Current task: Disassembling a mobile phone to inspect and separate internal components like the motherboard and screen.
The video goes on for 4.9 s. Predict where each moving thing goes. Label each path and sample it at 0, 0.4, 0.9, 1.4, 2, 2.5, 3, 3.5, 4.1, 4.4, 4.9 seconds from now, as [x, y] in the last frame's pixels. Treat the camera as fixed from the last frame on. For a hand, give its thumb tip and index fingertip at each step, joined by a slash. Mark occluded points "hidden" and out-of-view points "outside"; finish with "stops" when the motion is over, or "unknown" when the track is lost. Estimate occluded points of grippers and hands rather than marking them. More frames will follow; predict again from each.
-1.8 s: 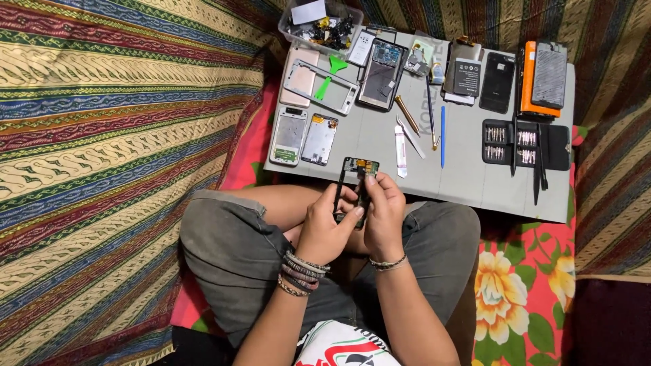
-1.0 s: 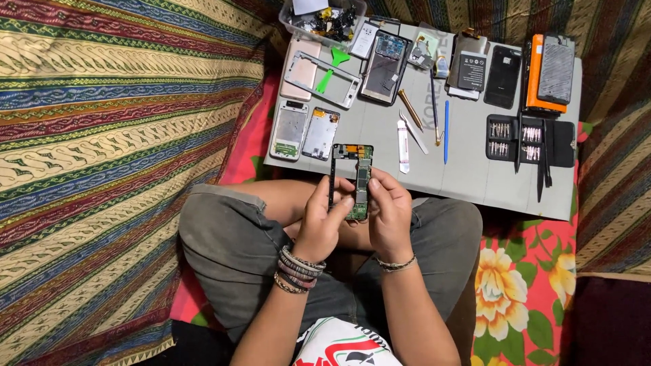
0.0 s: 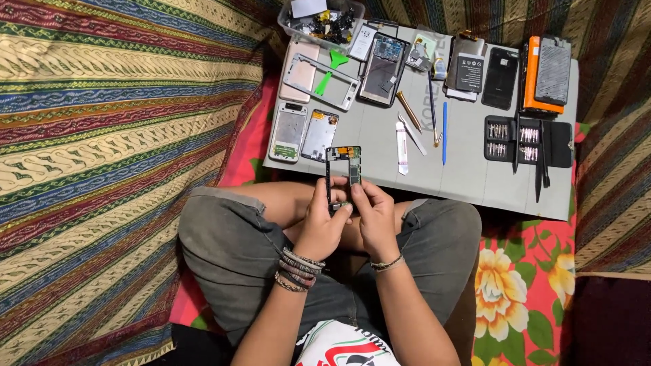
black phone midframe with green motherboard: [344, 181] [361, 138] [365, 130] [366, 131] [369, 132] [369, 132] [365, 131] [363, 131] [366, 131] [369, 131] [372, 130]
thin dark-handled brush: [432, 110] [432, 110] [431, 96] [437, 128] [425, 144] [427, 155] [431, 155] [414, 165] stops
left hand: [348, 206]/[345, 180] [358, 159]/[358, 141] [363, 149]/[364, 130] [365, 150]/[365, 131] [368, 150]/[368, 130] [367, 151]/[366, 131] [364, 150]/[363, 130] [339, 129]/[360, 132] [346, 131]/[363, 133] [354, 133]/[364, 137] [361, 132]/[365, 142]
right hand: [357, 185]/[347, 184] [416, 148]/[419, 138] [432, 130]/[436, 120] [431, 138]/[430, 132] [403, 141]/[398, 131] [400, 149]/[390, 146] [405, 150]/[392, 149] [386, 158]/[375, 158] stops

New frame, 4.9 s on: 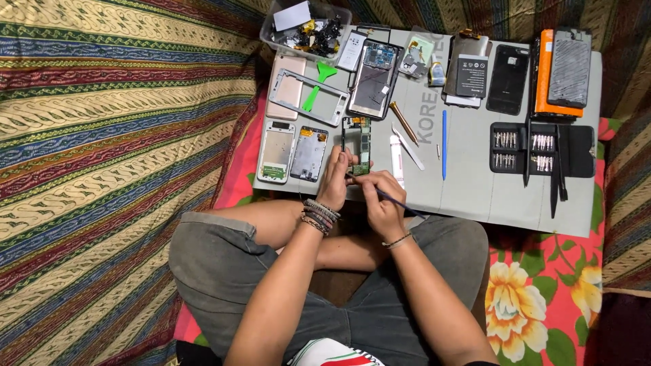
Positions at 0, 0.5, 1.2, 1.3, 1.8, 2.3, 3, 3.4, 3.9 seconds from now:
left hand: [343, 150]/[352, 158] [346, 150]/[353, 160] [340, 148]/[349, 159] [339, 149]/[348, 158] [356, 161]/[346, 158] [355, 164]/[348, 158] stops
right hand: [365, 178]/[356, 180] [363, 180]/[353, 181] [374, 173]/[361, 172] [376, 175]/[362, 178] [383, 176]/[364, 177] [379, 177]/[362, 177] [378, 175]/[364, 174] [384, 172]/[370, 172] [373, 176]/[364, 178]

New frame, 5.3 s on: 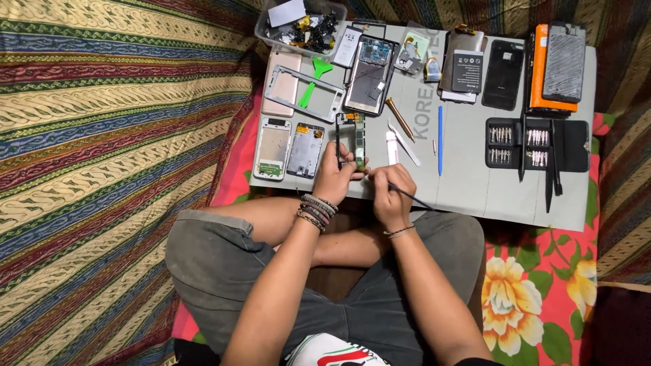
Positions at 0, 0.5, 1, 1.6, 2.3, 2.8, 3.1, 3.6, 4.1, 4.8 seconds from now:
black phone midframe with green motherboard: [351, 142] [349, 142] [351, 143] [352, 143] [357, 145] [363, 150] [364, 150] [362, 152] [367, 154] [348, 150]
thin dark-handled brush: [399, 190] [396, 192] [432, 143] [426, 128] [418, 136] stops
left hand: [352, 161]/[347, 154] [351, 162]/[347, 154] [351, 163]/[348, 152] [352, 163]/[350, 152] [355, 165]/[355, 153] [352, 168]/[356, 157] [353, 169]/[357, 157] [342, 156]/[357, 153] [351, 161]/[364, 144] [349, 174]/[326, 145]
right hand: [380, 167]/[369, 175] [374, 170]/[368, 178] [423, 153]/[427, 157] [431, 159]/[427, 152] [382, 167]/[382, 156] [368, 168]/[382, 146] [370, 169]/[385, 145] [372, 168]/[385, 144] [370, 166]/[384, 141] [353, 169]/[351, 162]

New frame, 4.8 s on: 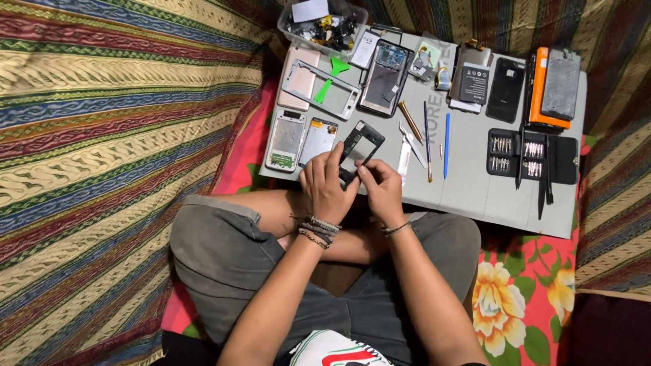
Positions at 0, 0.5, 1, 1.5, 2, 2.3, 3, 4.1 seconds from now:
black phone midframe with green motherboard: [358, 150] [367, 140] [369, 139] [371, 138] [376, 137] [386, 140] [386, 152] [386, 152]
silver-backed LCD panel with orange flex cable: [318, 141] [316, 144] [333, 151] [336, 156] [339, 154] [341, 148] [346, 140] [346, 140]
left hand: [359, 173]/[342, 142] [326, 173]/[317, 155] [337, 182]/[341, 163] [334, 183]/[342, 165] [340, 175]/[346, 163] [356, 165]/[349, 153] stops
right hand: [361, 169]/[358, 163] [377, 151]/[371, 151] [381, 150]/[374, 150] [379, 150]/[378, 143] [383, 149]/[382, 144] [397, 151]/[398, 136] [407, 160]/[412, 150] [415, 165]/[420, 158]

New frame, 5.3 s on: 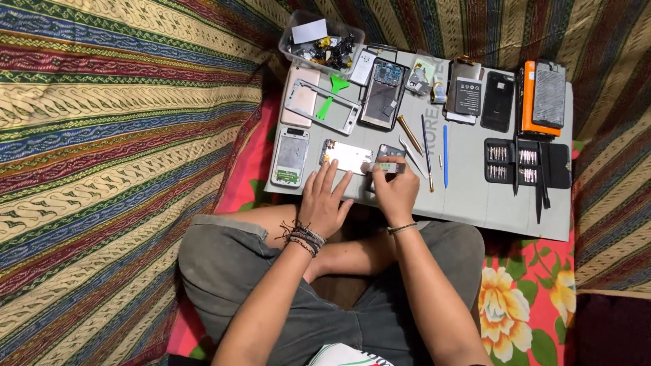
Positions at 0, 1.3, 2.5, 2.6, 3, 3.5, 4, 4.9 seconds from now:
flat metal pry tool: [384, 167] [405, 167] stops
left hand: [353, 199]/[351, 170] [351, 202]/[350, 170] [350, 207]/[350, 171] [351, 207]/[350, 170] [350, 209]/[350, 171] [351, 209]/[351, 171] [356, 172]/[350, 151] [318, 111]/[318, 100]
right hand: [379, 170]/[380, 163] [435, 172]/[437, 168] [422, 154]/[427, 155] [437, 154]/[438, 154] [444, 178]/[445, 177] [430, 179]/[434, 177] [418, 173]/[425, 171] [417, 174]/[422, 172]

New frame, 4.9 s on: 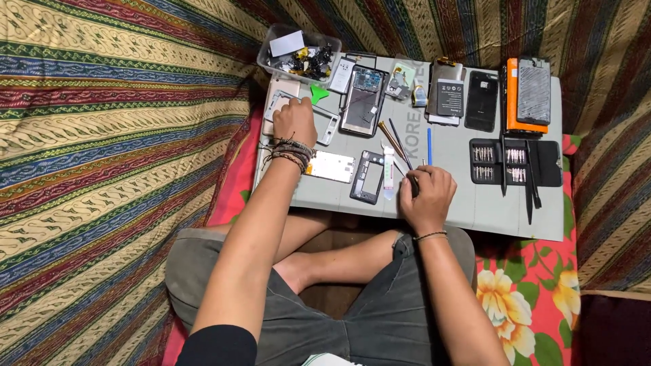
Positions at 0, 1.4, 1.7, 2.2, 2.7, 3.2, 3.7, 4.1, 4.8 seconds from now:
green plastic pry tool: [315, 99] [315, 106] [314, 106] [316, 100] [314, 105] [317, 107] [320, 106] [328, 127] [343, 163]
silver phone bezel frame: [307, 118] [306, 124] [303, 126] [301, 112] [300, 102] stops
left hand: [303, 119]/[303, 108] [311, 127]/[309, 118] [310, 121]/[309, 113] [311, 98]/[308, 95] [306, 119]/[311, 103] [308, 115]/[307, 115] [315, 123]/[314, 120] [313, 120]/[316, 119] [316, 167]/[316, 157]
right hand: [404, 178]/[408, 176] [406, 177]/[410, 175] [406, 178]/[409, 177] [407, 178]/[410, 178] [408, 177]/[410, 177] [407, 177]/[410, 178] [407, 178]/[409, 178] [407, 179]/[410, 178] [388, 180]/[388, 176]

